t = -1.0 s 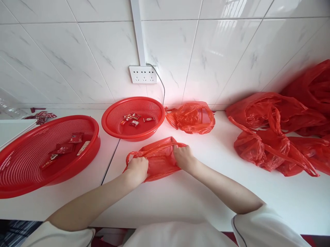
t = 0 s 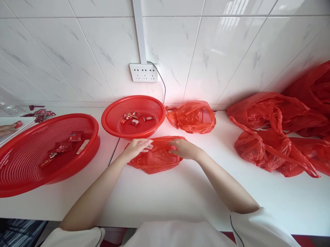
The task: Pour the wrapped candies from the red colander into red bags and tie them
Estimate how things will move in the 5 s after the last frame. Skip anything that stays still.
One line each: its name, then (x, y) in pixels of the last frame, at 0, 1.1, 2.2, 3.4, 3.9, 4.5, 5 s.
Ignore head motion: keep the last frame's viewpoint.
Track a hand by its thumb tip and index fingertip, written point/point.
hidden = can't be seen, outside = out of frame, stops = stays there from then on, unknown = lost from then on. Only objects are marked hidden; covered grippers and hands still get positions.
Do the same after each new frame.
red plastic colander: (134, 117) (146, 110) (155, 110) (153, 110) (125, 103) (142, 105) (137, 106)
red candy packet: hidden hidden (162, 128) (160, 129) (158, 143) (156, 150) (156, 150)
left hand: (150, 140)/(153, 142) (145, 145)/(146, 146) (149, 147)/(152, 146) (148, 146)/(150, 141) (136, 139)/(137, 139) (143, 143)/(144, 142) (140, 142)/(138, 144)
right hand: (171, 151)/(169, 150) (168, 130)/(165, 130) (162, 122)/(160, 119) (166, 118)/(157, 121) (162, 149)/(151, 144) (156, 135)/(156, 128) (160, 136)/(153, 134)

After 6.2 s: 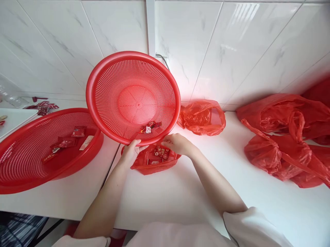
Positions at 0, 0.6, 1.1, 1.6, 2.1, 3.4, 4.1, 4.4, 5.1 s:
red plastic colander: (134, 99) (156, 104) (145, 104) (144, 104) (141, 103) (145, 103) (125, 97) (127, 97) (161, 105)
white and red candy packet: (148, 129) (154, 136) (157, 141) (160, 135) (160, 142) hidden (145, 151) stops
orange wrapped candy: hidden hidden (144, 132) (144, 132) (144, 132) (155, 141) (159, 144) (154, 146) (154, 146)
red wrapped candy: hidden hidden hidden hidden hidden hidden (149, 122) (149, 122) (157, 141)
left hand: (141, 140)/(140, 141) (150, 146)/(152, 140) (145, 142)/(147, 141) (144, 142)/(145, 142) (144, 140)/(146, 139) (147, 142)/(150, 139) (139, 139)/(139, 139) (141, 139)/(139, 141) (153, 148)/(154, 139)
right hand: (164, 143)/(163, 145) (153, 149)/(155, 132) (159, 142)/(156, 139) (161, 130)/(158, 135) (161, 133)/(157, 137) (158, 146)/(152, 141) (163, 142)/(158, 139) (169, 133)/(164, 132) (159, 144)/(154, 141)

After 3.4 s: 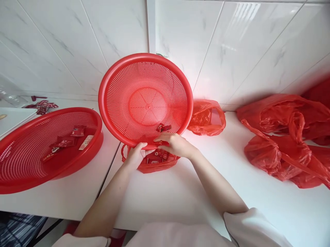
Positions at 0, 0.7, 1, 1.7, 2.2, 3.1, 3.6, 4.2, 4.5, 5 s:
red plastic colander: (146, 102) (126, 96) (129, 96) (162, 105) (142, 96) (132, 97) (159, 100) (138, 96) (128, 94) (126, 94)
red wrapped candy: hidden (150, 122) (150, 122) (158, 141) (164, 133) hidden hidden hidden hidden hidden
red and gold candy packet: hidden (159, 124) (159, 124) (159, 124) (159, 124) (159, 124) (167, 138) (168, 138) (166, 142) (161, 151)
left hand: (148, 143)/(151, 140) (140, 139)/(140, 139) (142, 139)/(140, 142) (154, 148)/(155, 139) (146, 142)/(146, 141) (142, 140)/(141, 141) (150, 146)/(151, 143) (143, 140)/(143, 142) (139, 139)/(139, 141) (138, 139)/(138, 138)
right hand: (159, 146)/(153, 141) (165, 142)/(160, 139) (170, 133)/(165, 133) (160, 144)/(155, 141) (169, 130)/(165, 130) (166, 133)/(161, 132) (163, 145)/(161, 135) (167, 137)/(165, 141) (164, 143)/(163, 143) (159, 148)/(162, 147)

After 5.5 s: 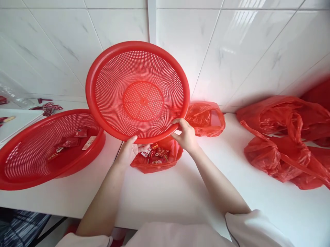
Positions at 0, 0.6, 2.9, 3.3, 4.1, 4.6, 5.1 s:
red plastic bag: (156, 160) (156, 160) (158, 159) (154, 160) (158, 158) (164, 152) (187, 169)
red plastic colander: (138, 94) (193, 50) (58, 134) stops
red plastic colander: (52, 148) (45, 150) (157, 116) stops
left hand: (138, 136)/(145, 138) (78, 166)/(54, 170) (125, 148)/(122, 139) (126, 154)/(125, 157) (131, 136)/(134, 131) (117, 125)/(116, 116) (187, 121)/(175, 135)
right hand: (171, 131)/(173, 124) (208, 113)/(219, 105) (117, 158)/(111, 157) (182, 148)/(183, 135) (193, 139)/(191, 137) (215, 117)/(215, 114) (188, 118)/(175, 113)

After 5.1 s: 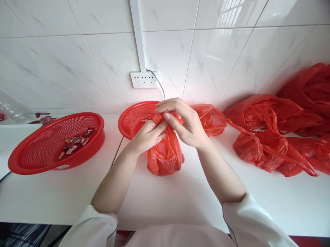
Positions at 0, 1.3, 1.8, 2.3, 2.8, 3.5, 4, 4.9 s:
red plastic bag: (164, 152) (166, 146) (168, 147) (169, 144) (181, 135) (176, 159) (213, 155) (242, 149)
red plastic colander: (142, 119) (142, 119) (142, 119) (142, 119) (142, 119) (142, 119) (152, 118) (146, 120)
red plastic bag: (210, 120) (210, 120) (210, 120) (210, 120) (210, 120) (210, 120) (210, 120) (199, 115)
left hand: (170, 121)/(162, 134) (157, 140)/(165, 140) (160, 133)/(158, 134) (136, 119)/(137, 136) (137, 118)/(135, 136) (152, 127)/(153, 130) (155, 129)/(155, 132) (146, 144)/(145, 142)
right hand: (168, 118)/(158, 115) (169, 131)/(163, 125) (176, 126)/(178, 126) (204, 107)/(191, 113) (237, 102)/(219, 111) (181, 174)/(169, 154) (222, 156)/(211, 150) (195, 128)/(195, 127)

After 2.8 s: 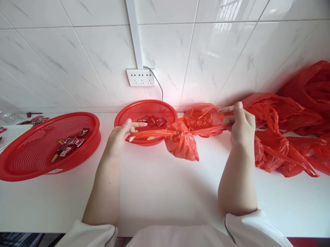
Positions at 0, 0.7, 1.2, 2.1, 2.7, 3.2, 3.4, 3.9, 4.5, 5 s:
red plastic bag: (181, 141) (175, 162) (213, 156) (242, 150) stops
red plastic colander: (146, 121) (146, 121) (149, 120) (143, 121) (130, 122) (130, 124) stops
red plastic bag: (203, 118) (203, 118) (203, 118) (200, 117) (192, 123) (168, 132) (161, 142) (175, 157) (165, 155) (160, 165)
left hand: (132, 120)/(131, 140) (150, 129)/(151, 132) (153, 131)/(153, 134) (143, 146)/(142, 144) (136, 140)/(131, 132) (158, 133)/(161, 128) (158, 130)/(160, 130) (175, 162)/(181, 165) (155, 168)/(155, 162) (150, 171)/(152, 166)
right hand: (241, 103)/(221, 112) (180, 176)/(167, 156) (222, 157)/(211, 151) (195, 128)/(194, 127) (203, 116)/(204, 120) (202, 112)/(182, 117) (171, 147)/(174, 118) (183, 143)/(179, 145) (188, 140)/(180, 136) (181, 166)/(176, 159)

